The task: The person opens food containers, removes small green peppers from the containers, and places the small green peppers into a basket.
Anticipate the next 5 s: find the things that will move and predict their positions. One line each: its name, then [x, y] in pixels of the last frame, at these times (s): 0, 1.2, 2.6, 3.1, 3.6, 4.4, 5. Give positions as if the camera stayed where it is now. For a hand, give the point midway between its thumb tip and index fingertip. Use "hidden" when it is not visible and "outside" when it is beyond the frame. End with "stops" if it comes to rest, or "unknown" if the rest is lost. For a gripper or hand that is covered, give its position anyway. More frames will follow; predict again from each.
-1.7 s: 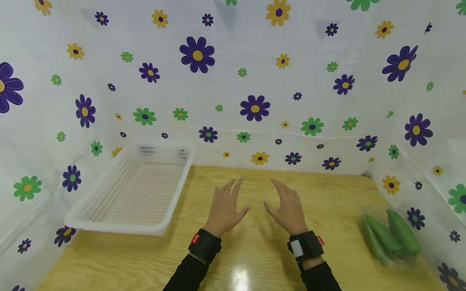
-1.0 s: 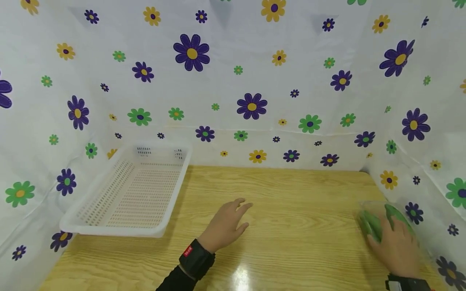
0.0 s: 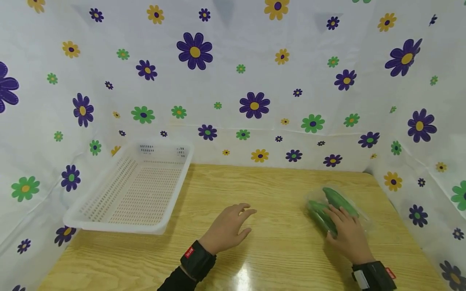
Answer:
clear plastic clamshell container: [336, 210] [249, 213] [248, 214] [249, 214] [251, 212] stops
left hand: [245, 215] [221, 221] [215, 225] [216, 225] [222, 226] [218, 229] [218, 226]
right hand: [313, 215] [245, 222] [268, 231] [268, 228] [230, 231] [222, 226] [219, 224]

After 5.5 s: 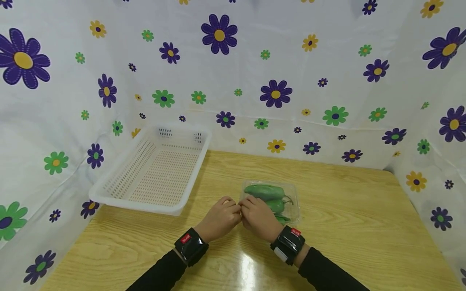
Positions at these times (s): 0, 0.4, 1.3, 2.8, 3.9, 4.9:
left hand: [232, 212] [233, 213] [233, 213] [269, 221] stops
right hand: [232, 208] [233, 207] [234, 212] [285, 218] stops

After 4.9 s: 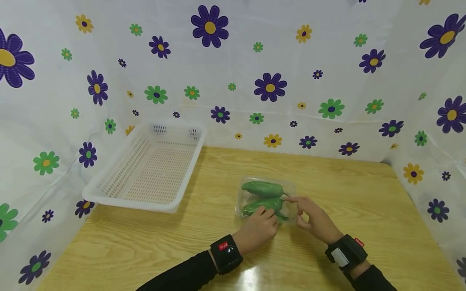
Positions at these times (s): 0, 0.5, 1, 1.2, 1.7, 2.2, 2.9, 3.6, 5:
clear plastic clamshell container: [267, 200] [266, 200] [266, 200] [266, 200] [265, 199] [265, 198] [265, 194] [265, 204] [263, 210]
left hand: [265, 217] [266, 216] [266, 217] [265, 217] [264, 216] [264, 215] [257, 214] [239, 224] [259, 231]
right hand: [284, 213] [284, 216] [283, 217] [280, 215] [283, 212] [282, 208] [278, 197] [275, 227] [264, 234]

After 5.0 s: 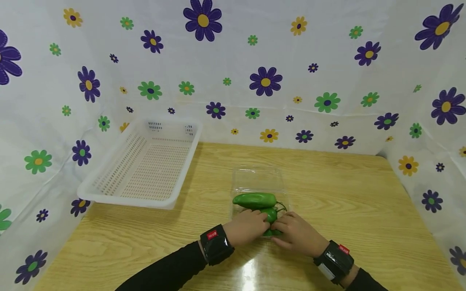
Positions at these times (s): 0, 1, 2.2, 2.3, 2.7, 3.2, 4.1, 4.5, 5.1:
clear plastic clamshell container: [260, 205] [261, 207] [264, 214] stops
small thin green pepper: hidden [276, 233] [277, 240] [277, 240] [278, 242] [225, 182] [164, 164] [167, 174] [167, 178]
left hand: [255, 226] [263, 228] [265, 236] [267, 235] [267, 237] [220, 182] [159, 164] [162, 172] [162, 178]
right hand: [261, 229] [284, 196] [273, 195] stops

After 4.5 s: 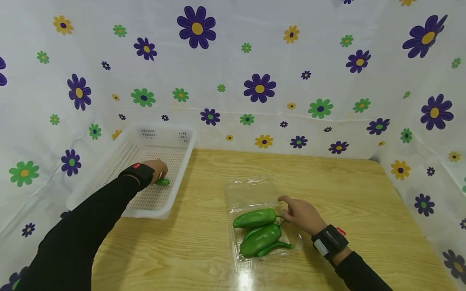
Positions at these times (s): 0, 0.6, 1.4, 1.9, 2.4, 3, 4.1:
plump green pepper with long stem: [261, 239] [261, 239] [261, 239] [261, 239] [261, 239] [274, 243] [270, 247]
left hand: [155, 180] [155, 186] [169, 165] [230, 210] [251, 228] [255, 233] [254, 231]

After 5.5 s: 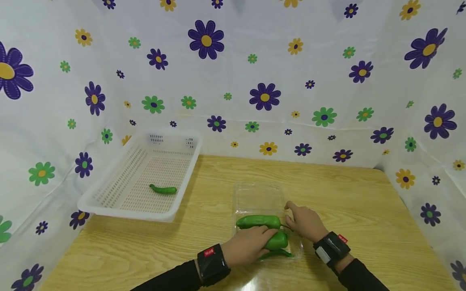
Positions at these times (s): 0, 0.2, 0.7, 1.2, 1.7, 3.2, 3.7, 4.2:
plump green pepper with long stem: [273, 240] [278, 244] [263, 240] [228, 198] [185, 158] [164, 168] [166, 172] [168, 177]
left hand: [265, 235] [269, 238] [255, 231] [222, 195] [181, 161] [161, 166] unknown

